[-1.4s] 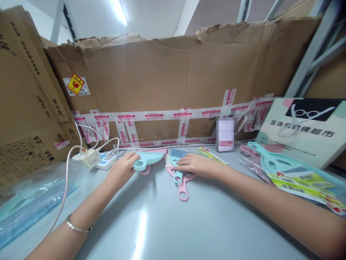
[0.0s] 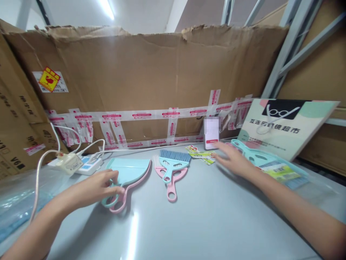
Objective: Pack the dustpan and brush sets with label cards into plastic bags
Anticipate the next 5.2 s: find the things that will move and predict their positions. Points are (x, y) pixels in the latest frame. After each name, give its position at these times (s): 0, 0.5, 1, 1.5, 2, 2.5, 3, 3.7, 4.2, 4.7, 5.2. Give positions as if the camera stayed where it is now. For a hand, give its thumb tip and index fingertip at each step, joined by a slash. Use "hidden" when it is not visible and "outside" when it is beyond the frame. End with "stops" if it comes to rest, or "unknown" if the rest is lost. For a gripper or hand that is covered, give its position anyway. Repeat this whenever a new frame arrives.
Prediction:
teal dustpan: (127, 173) (113, 192) stops
teal dustpan: (268, 163) (267, 165) (161, 172) (141, 168) (177, 155) (171, 159) (165, 167) (131, 199) (130, 167) (136, 158) (136, 158)
teal brush with blue bristles: (269, 165) (268, 164) (162, 168) (141, 162) (175, 151) (169, 154) (168, 163) (124, 171) (164, 162) (186, 161) (186, 161)
pink dustpan: (259, 168) (259, 168) (259, 168) (259, 168) (259, 168) (259, 168) (259, 168) (259, 168) (259, 168) (258, 166) (208, 168)
pink brush with white bristles: hidden hidden (255, 165) (255, 165) (255, 165) (255, 165) (255, 165) (255, 165) (255, 165) (255, 164) (206, 161)
yellow-green label card: (281, 172) (275, 173) (169, 177) (148, 170) (185, 151) (180, 157) (197, 172) stops
yellow-green label card: hidden hidden (270, 178) (270, 178) (270, 178) (270, 178) (270, 178) (270, 178) (270, 178) (269, 178) (219, 178)
clear plastic bag: (287, 181) (280, 180) (172, 185) (149, 174) (97, 184) (2, 202) stops
clear plastic bag: hidden hidden (273, 182) (273, 182) (273, 182) (273, 182) (273, 182) (273, 182) (273, 182) (271, 181) (225, 189)
left hand: (122, 187)/(116, 188) (125, 169)/(123, 165) (135, 160)/(120, 145) (126, 157)/(106, 143) unknown
right hand: (218, 154)/(213, 146) (277, 148)/(279, 151) (168, 142)/(170, 145) (164, 160)/(171, 159) (187, 153)/(197, 147) (184, 156)/(189, 150) (188, 154)/(189, 142) (157, 180)/(133, 172) (175, 166)/(162, 168) (265, 158)/(276, 160) (224, 149)/(226, 154)

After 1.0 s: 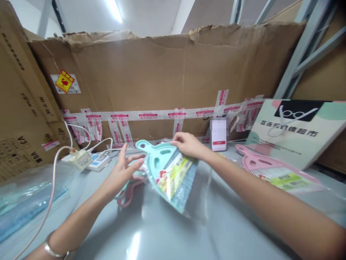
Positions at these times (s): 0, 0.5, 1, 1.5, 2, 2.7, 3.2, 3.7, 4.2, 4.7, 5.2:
teal dustpan: (167, 170) (148, 165) (182, 155) (176, 158) (171, 165) (140, 192) (137, 164) (142, 156) stops
teal brush with blue bristles: (168, 166) (147, 159) (180, 150) (175, 153) (174, 161) (138, 163) (169, 161) (192, 160) stops
pink dustpan: (273, 170) (273, 170) (273, 170) (273, 170) (273, 170) (273, 170) (273, 170) (267, 170) (214, 169) (146, 169) (154, 176)
pink brush with white bristles: (269, 168) (269, 168) (269, 168) (269, 168) (269, 168) (269, 168) (269, 168) (265, 167) (212, 161) (145, 163) (151, 170)
yellow-green label card: (174, 176) (153, 168) (190, 151) (185, 157) (203, 172) stops
yellow-green label card: (285, 181) (285, 181) (285, 181) (285, 181) (285, 181) (285, 181) (285, 181) (279, 182) (225, 179) (158, 171) (163, 188)
clear plastic bag: (177, 183) (154, 172) (107, 178) (30, 188) stops
clear plastic bag: (292, 186) (292, 186) (292, 186) (292, 186) (292, 186) (292, 186) (292, 186) (281, 186) (231, 189) (154, 175) (156, 184)
left hand: (141, 157)/(127, 143) (133, 155)/(114, 141) unknown
right hand: (173, 141)/(175, 145) (170, 159)/(177, 158) (193, 152)/(202, 147) (189, 155)/(194, 150) (194, 153)/(194, 142) (163, 177)/(141, 167) (180, 166)/(167, 167) (275, 161)/(288, 163) (231, 150)/(233, 155) (179, 155)/(181, 156) (168, 176)/(166, 174)

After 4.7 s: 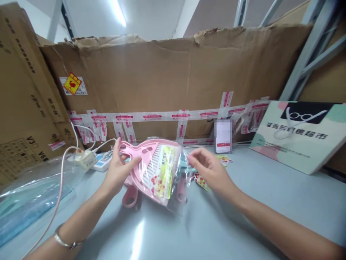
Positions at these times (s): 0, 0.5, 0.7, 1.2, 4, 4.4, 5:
pink dustpan: (152, 169) (162, 176) (163, 176) (157, 178) (184, 171) (178, 181) (167, 177)
pink brush with white bristles: (151, 163) (158, 170) (160, 168) (154, 171) (179, 168) (182, 175) (171, 174)
yellow-green label card: (164, 172) (171, 188) (172, 186) (168, 187) (216, 162) stops
clear plastic bag: (162, 175) (164, 184) (166, 183) (162, 181) (54, 162) stops
left hand: (140, 156)/(121, 139) (138, 144)/(132, 143) (143, 147)/(134, 138) (138, 150)/(131, 140) (149, 180)/(152, 146) (166, 202)/(164, 169) (160, 193)/(160, 167)
right hand: (184, 156)/(186, 157) (174, 176)/(171, 174) (177, 174)/(172, 176) (181, 174)/(180, 172) (195, 160)/(203, 158) (189, 171)/(194, 152) (172, 180)/(168, 160)

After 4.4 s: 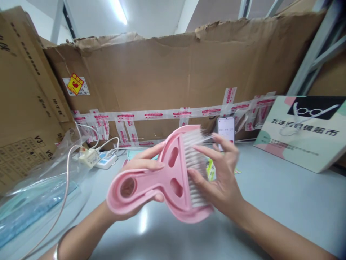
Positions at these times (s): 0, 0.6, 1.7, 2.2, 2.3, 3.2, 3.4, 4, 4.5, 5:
pink dustpan: (176, 177) (168, 174) (132, 179) (162, 180) (164, 176) (165, 180) (165, 180) (157, 178) (167, 182) (168, 182)
pink brush with white bristles: (181, 172) (171, 171) hidden hidden hidden (185, 158) (199, 145) (168, 181) (168, 178) (168, 177)
left hand: (166, 199)/(164, 167) (161, 189)/(160, 164) (119, 141)/(127, 132) (148, 158)/(152, 150) (151, 161)/(154, 154) (153, 165)/(158, 158) (153, 164)/(158, 158) (154, 161)/(159, 157) (165, 172)/(164, 159) (162, 166)/(164, 158)
right hand: (190, 169)/(194, 150) (172, 177)/(168, 158) unknown

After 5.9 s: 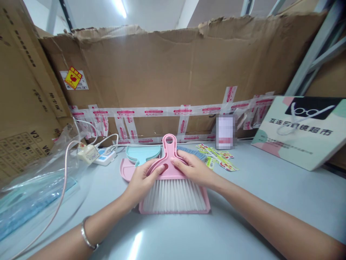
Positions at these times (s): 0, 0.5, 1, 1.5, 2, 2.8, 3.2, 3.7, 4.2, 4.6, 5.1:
pink dustpan: (173, 182) (173, 182) (178, 177) (178, 179) (176, 178) (163, 161) (167, 161) (164, 160) (174, 162) (175, 165) (189, 152)
pink brush with white bristles: (172, 178) (172, 178) (177, 172) (176, 173) (174, 172) (162, 155) (165, 155) (162, 153) (171, 155) (171, 158) (186, 145)
yellow-green label card: (219, 159) (219, 159) (219, 159) (220, 160) (219, 158) (178, 162) (181, 162) (177, 160) (186, 166) (187, 167) (204, 153)
clear plastic bag: (58, 156) (58, 156) (58, 156) (58, 156) (58, 156) (58, 156) (58, 156) (58, 156) (58, 156) (52, 156) (132, 130)
left hand: (165, 166)/(169, 158) (165, 166)/(169, 158) (168, 174)/(167, 157) (168, 180)/(168, 161) (167, 180)/(166, 163) (157, 162)/(151, 151) (164, 165)/(154, 152) (160, 166)/(149, 150) (152, 157)/(152, 148) (85, 135)/(81, 134) (136, 154)/(145, 157)
right hand: (171, 159)/(172, 165) (171, 159)/(169, 163) (182, 161)/(179, 161) (221, 157)/(232, 158) (224, 168)/(233, 163) (174, 170)/(178, 178) (174, 170)/(178, 180) (186, 160)/(185, 159) (181, 165)/(179, 166) (180, 166)/(179, 167) (195, 152)/(195, 147)

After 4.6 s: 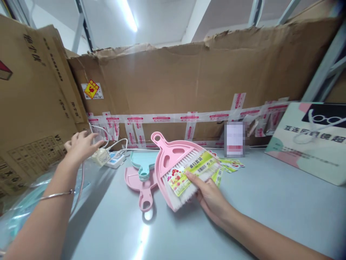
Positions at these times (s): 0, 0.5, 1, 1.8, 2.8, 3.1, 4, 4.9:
pink dustpan: (181, 170) (195, 158) (197, 160) (187, 183) (189, 190) (187, 187) (187, 169) (177, 164)
pink brush with white bristles: (178, 163) (192, 152) (194, 153) (183, 177) (186, 181) (181, 179) (185, 162) (175, 157)
yellow-green label card: (193, 173) (209, 160) (209, 160) (198, 177) (197, 196) (192, 194) (195, 175) (180, 166)
clear plastic bag: (73, 157) (142, 136) (146, 165) (150, 161) (170, 167) (177, 173) (182, 169) (177, 171)
left hand: (100, 140)/(96, 139) (145, 158)/(153, 161) (151, 170)/(150, 177) (144, 162)/(144, 165) (168, 185)/(172, 184) (176, 193)/(182, 193) (180, 183)/(174, 166) (167, 171)/(167, 168)
right hand: (186, 172)/(185, 173) (201, 159)/(202, 154) (200, 162)/(202, 155) (192, 177)/(191, 171) (193, 192)/(190, 187) (188, 190)/(186, 183) (194, 174)/(190, 169) (195, 171)/(194, 174)

